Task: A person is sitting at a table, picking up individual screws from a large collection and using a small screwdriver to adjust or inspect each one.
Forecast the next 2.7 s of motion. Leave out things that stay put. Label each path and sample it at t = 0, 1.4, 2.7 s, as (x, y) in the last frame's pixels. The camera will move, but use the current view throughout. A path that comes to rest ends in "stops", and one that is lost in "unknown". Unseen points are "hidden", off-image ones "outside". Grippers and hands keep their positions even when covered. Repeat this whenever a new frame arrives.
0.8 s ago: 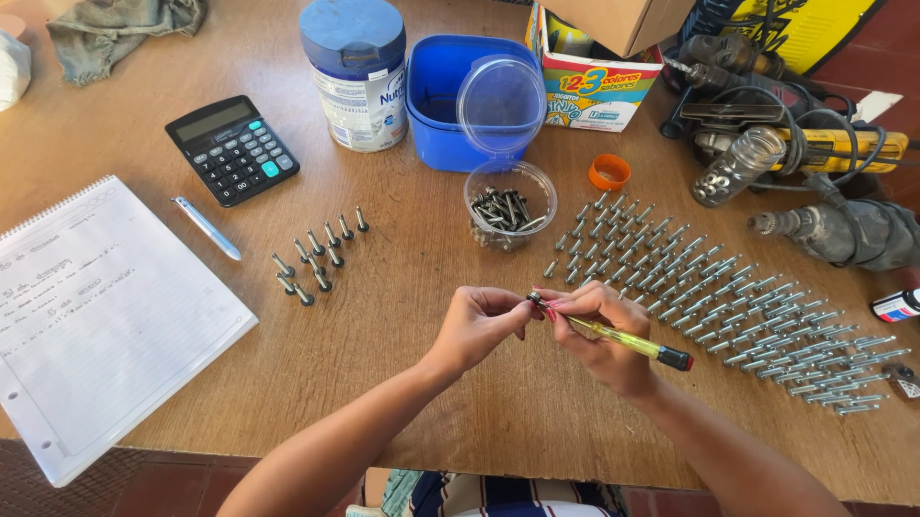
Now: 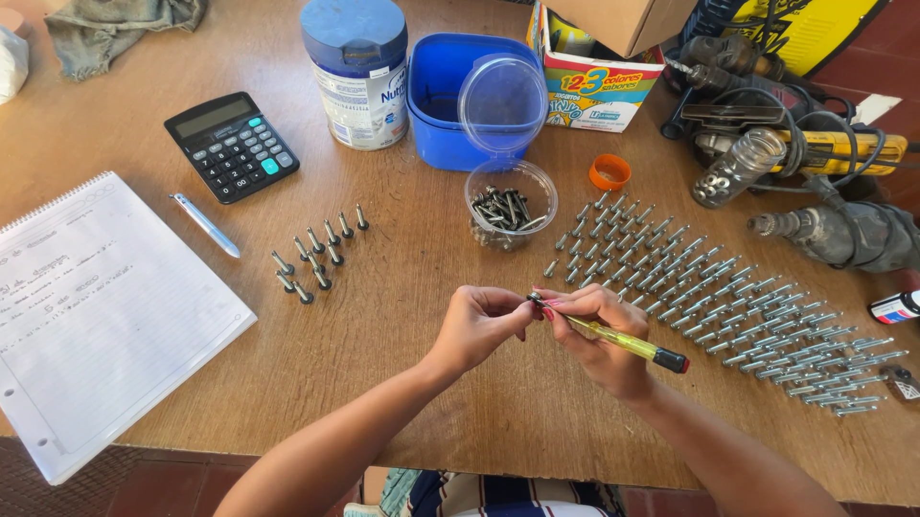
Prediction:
yellow screwdriver with black cap: (618, 336) (617, 349) (612, 354)

